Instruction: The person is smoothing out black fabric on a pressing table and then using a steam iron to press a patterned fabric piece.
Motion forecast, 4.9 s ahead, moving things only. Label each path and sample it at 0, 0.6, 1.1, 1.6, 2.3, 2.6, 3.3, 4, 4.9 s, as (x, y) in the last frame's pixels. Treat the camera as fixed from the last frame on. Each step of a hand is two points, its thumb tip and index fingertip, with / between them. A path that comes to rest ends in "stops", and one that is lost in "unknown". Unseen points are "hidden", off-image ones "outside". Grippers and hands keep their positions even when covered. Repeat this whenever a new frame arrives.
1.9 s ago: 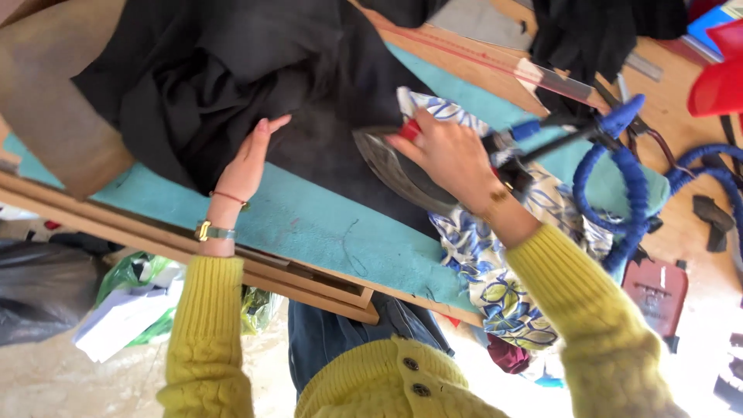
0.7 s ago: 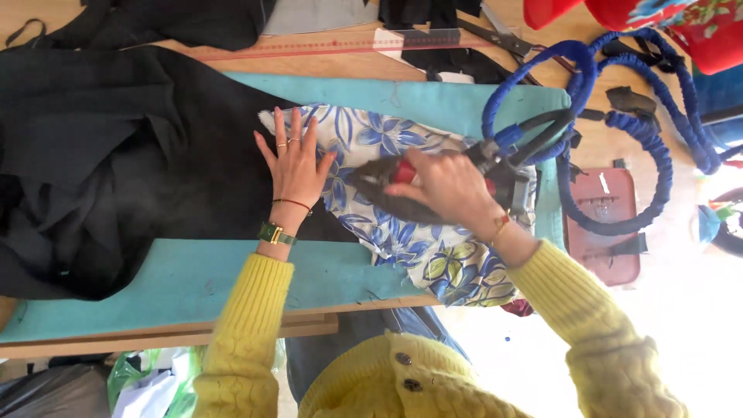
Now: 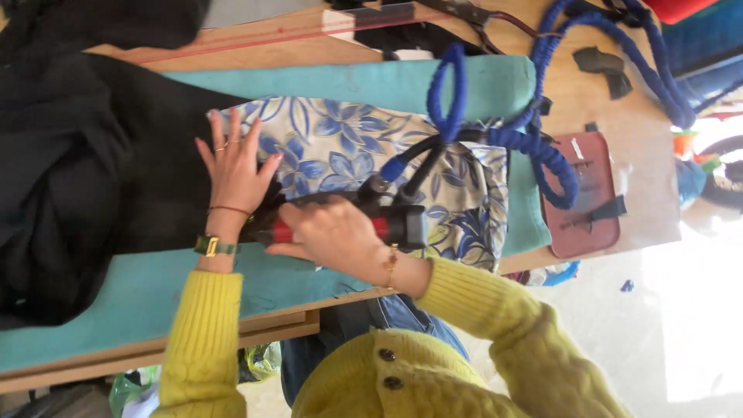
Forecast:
steam iron with red handle: (337, 226) (462, 225) (467, 224) (581, 280) (552, 247) (520, 211) (444, 174) (520, 187) (429, 172)
blue and white floral cloth: (377, 168) (377, 168) (375, 180) (390, 106) (313, 25) stops
left hand: (281, 158)/(259, 121) (322, 137)/(300, 96) (344, 119)/(337, 116) outside (388, 192)/(385, 153) (354, 194)/(343, 159) (334, 182)/(324, 151) (305, 160)/(289, 129) (271, 146)/(251, 111)
right hand: (275, 257)/(298, 221) (420, 248)/(442, 217) (430, 249)/(440, 211) (572, 268)/(587, 247) (535, 254)/(555, 232) (490, 217)/(512, 203) (414, 184)/(437, 166) (497, 198)/(518, 177) (409, 190)/(422, 160)

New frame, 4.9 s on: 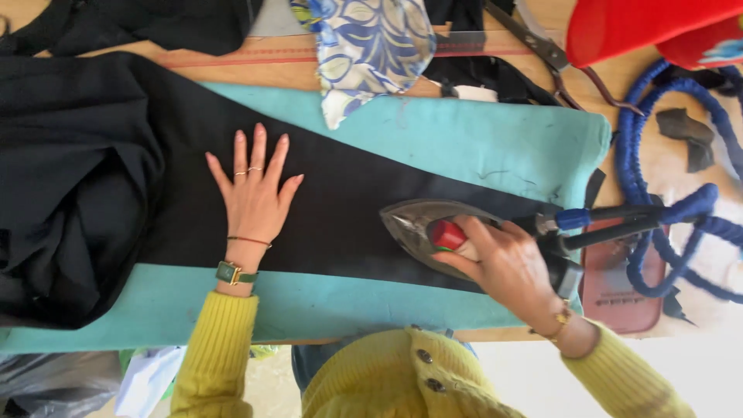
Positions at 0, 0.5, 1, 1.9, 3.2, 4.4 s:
steam iron with red handle: (467, 242) (394, 199) (394, 266) (457, 296) (523, 297) (285, 222)
black trousers: (203, 192) (203, 192) (203, 192) (203, 192) (203, 192) (202, 174)
left hand: (302, 176)/(287, 137) (260, 208)/(237, 172) (234, 220)/(212, 186) (224, 220)/(208, 185) (212, 219)/(201, 186) (182, 169)/(174, 136)
right hand: (441, 255)/(461, 227) (361, 192)/(397, 173) (371, 275)/(398, 253) (434, 307)/(459, 289) (488, 294)/(529, 289) (247, 235)/(282, 207)

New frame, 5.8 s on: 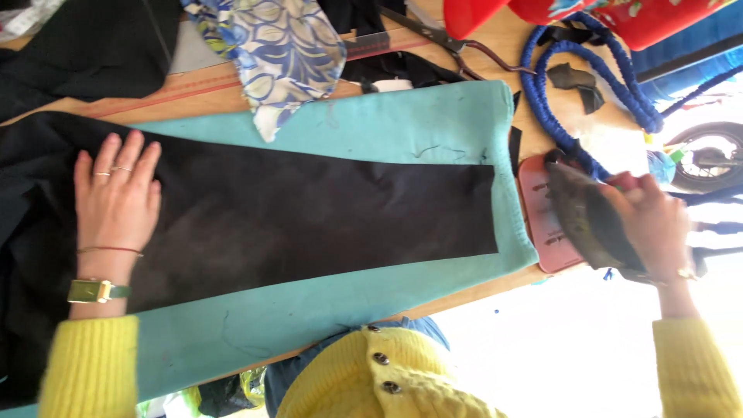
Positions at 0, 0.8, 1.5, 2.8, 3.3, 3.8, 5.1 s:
steam iron with red handle: (606, 221) (400, 210) (403, 212) (333, 157) (380, 191) (291, 162) (468, 250)
left hand: (156, 184)/(156, 149) (191, 172)/(177, 133) (192, 170)/(179, 132) (188, 170)/(179, 135) (190, 171)/(178, 134) (186, 167)/(171, 132) (186, 168)/(168, 132)
right hand: (604, 186)/(622, 194) (372, 221)/(395, 202) (379, 232)/(395, 211) (309, 159)/(332, 138) (360, 200)/(380, 177) (273, 167)/(293, 142) (467, 242)/(472, 222)

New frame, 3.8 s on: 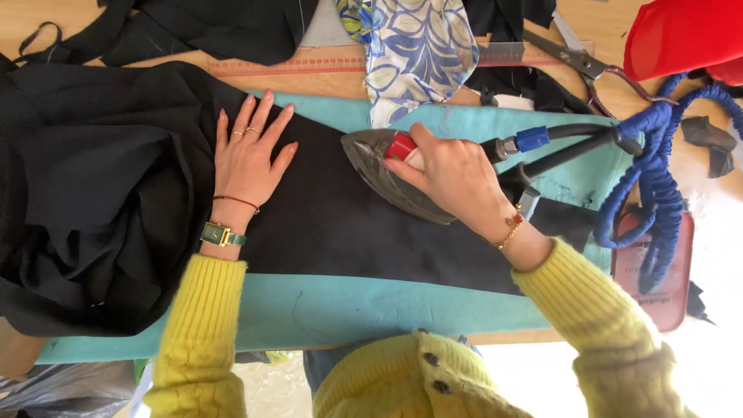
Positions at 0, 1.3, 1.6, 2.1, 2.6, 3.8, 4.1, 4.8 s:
steam iron with red handle: (420, 174) (553, 300) (692, 310) (661, 284) (665, 285) (673, 291) stops
black trousers: (267, 203) (267, 203) (267, 203) (267, 203) (271, 191) (221, 138) (211, 66) (244, 197)
left hand: (297, 144)/(292, 107) (297, 145)/(290, 107) (293, 140)/(286, 103) (201, 85)/(210, 70) (181, 81)/(185, 71) (21, 99)/outside outside unknown
right hand: (392, 171)/(418, 150) (562, 292)/(571, 272) (734, 278)/outside (698, 255)/(708, 278) (697, 255)/outside (603, 210)/(613, 220) (592, 191)/(605, 187) (565, 261)/(553, 249)

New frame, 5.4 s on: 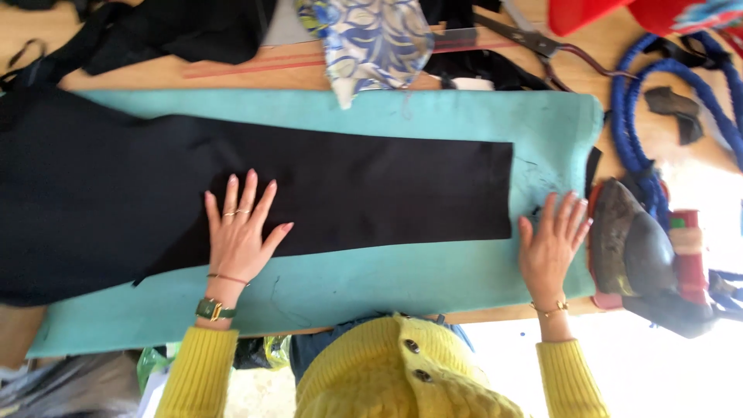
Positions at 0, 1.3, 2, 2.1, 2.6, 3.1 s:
left hand: (288, 224)/(272, 182) (227, 192)/(218, 160) (268, 185)/(251, 149) (281, 187)/(260, 149) (348, 194)/(337, 155) (360, 128)/(346, 88)
right hand: (515, 220)/(542, 197) (453, 204)/(477, 169) (536, 196)/(558, 169) (563, 199)/(591, 172) (510, 198)/(529, 169) (421, 39)/(442, 44)

